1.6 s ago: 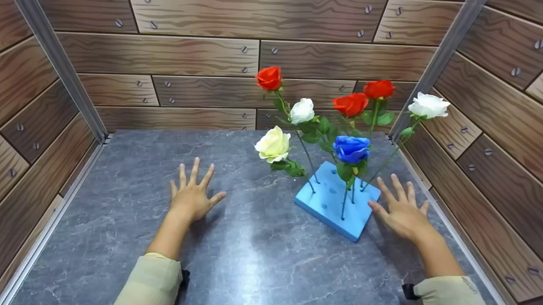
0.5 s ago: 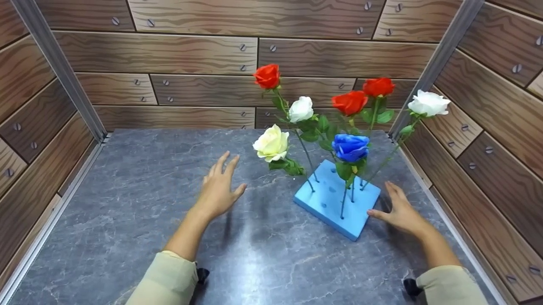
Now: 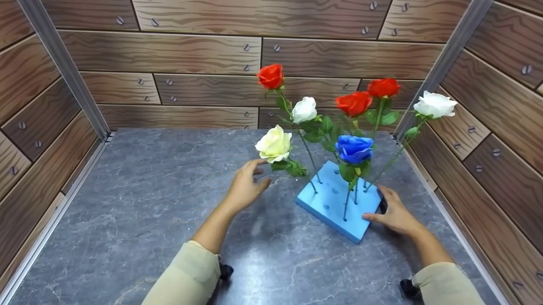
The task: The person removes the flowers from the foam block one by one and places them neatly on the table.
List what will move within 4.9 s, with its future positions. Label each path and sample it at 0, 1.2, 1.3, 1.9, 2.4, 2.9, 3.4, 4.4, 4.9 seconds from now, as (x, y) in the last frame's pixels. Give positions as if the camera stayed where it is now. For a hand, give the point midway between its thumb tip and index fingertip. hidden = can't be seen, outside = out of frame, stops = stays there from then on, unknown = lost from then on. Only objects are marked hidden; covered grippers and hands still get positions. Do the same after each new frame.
pale yellow rose: (275, 146) (271, 142) (274, 144) (271, 145) (253, 118) (244, 111) (242, 112) (275, 129) (278, 141)
left hand: (278, 175) (318, 185) (319, 185) (323, 181) (312, 175) (298, 175) (290, 177) (291, 193) (295, 199)

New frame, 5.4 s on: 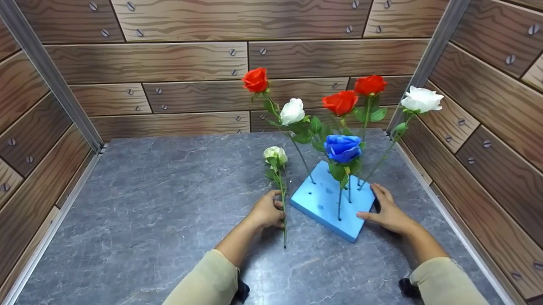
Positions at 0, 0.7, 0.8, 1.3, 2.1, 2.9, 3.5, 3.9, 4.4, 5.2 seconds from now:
blue rose: (343, 150) (343, 150) (343, 150) (343, 150) (343, 150) (343, 150) (342, 150) (344, 147) (332, 140) (320, 135)
left hand: (291, 206) (291, 208) (290, 208) (295, 199) (327, 196) (346, 203) (347, 205) (347, 204) (346, 198) (327, 199)

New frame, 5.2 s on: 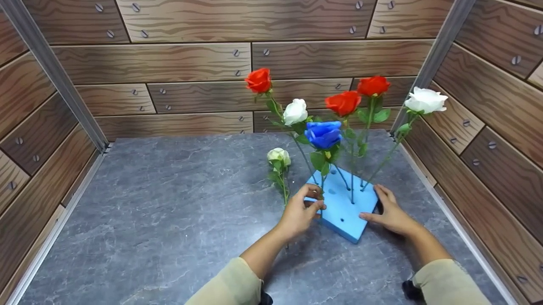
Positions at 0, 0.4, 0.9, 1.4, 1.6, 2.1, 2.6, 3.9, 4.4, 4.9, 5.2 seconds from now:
blue rose: (323, 136) (310, 135) (293, 134) (279, 136) (271, 137) (261, 144) (257, 153) (258, 164) stops
left hand: (330, 200) (321, 201) (305, 201) (289, 204) (284, 205) (274, 207) (271, 209) (270, 211) (273, 201) (284, 190) (294, 184)

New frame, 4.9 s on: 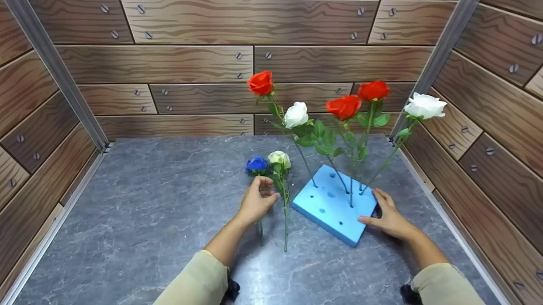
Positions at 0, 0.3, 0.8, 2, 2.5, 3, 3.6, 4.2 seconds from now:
red rose: (260, 84) (260, 84) (260, 84) (260, 92) (262, 90) (258, 83) (239, 81) (236, 73)
left hand: (284, 193) (293, 187) (306, 177) (314, 170) (315, 170) (313, 166) (308, 163) (297, 163)

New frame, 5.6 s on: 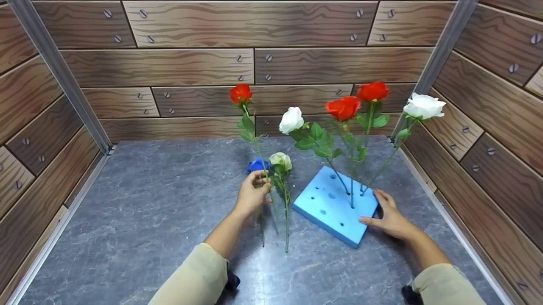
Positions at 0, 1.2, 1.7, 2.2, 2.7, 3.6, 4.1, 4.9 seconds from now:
red rose: (241, 95) (245, 111) (240, 134) (239, 143) (243, 145) stops
left hand: (277, 182) (259, 197) (255, 209) (253, 214) (254, 217) (262, 205) (276, 192) (305, 191)

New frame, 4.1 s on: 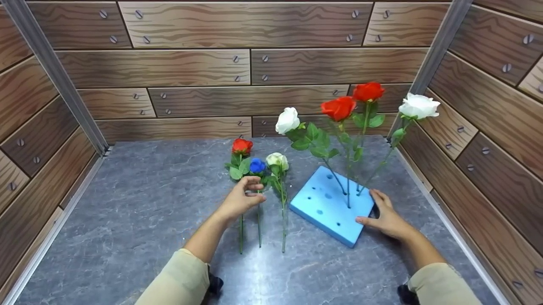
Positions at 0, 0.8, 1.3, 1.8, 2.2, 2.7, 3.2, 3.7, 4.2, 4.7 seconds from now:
wide-open red rose: (339, 108) (339, 108) (339, 108) (339, 108) (339, 108) (339, 108) (340, 112) (335, 118) (345, 106) (329, 94)
left hand: (272, 192) (301, 191) (321, 190) (332, 190) (343, 192) (353, 194) (355, 192) (358, 192) (360, 187) (354, 184)

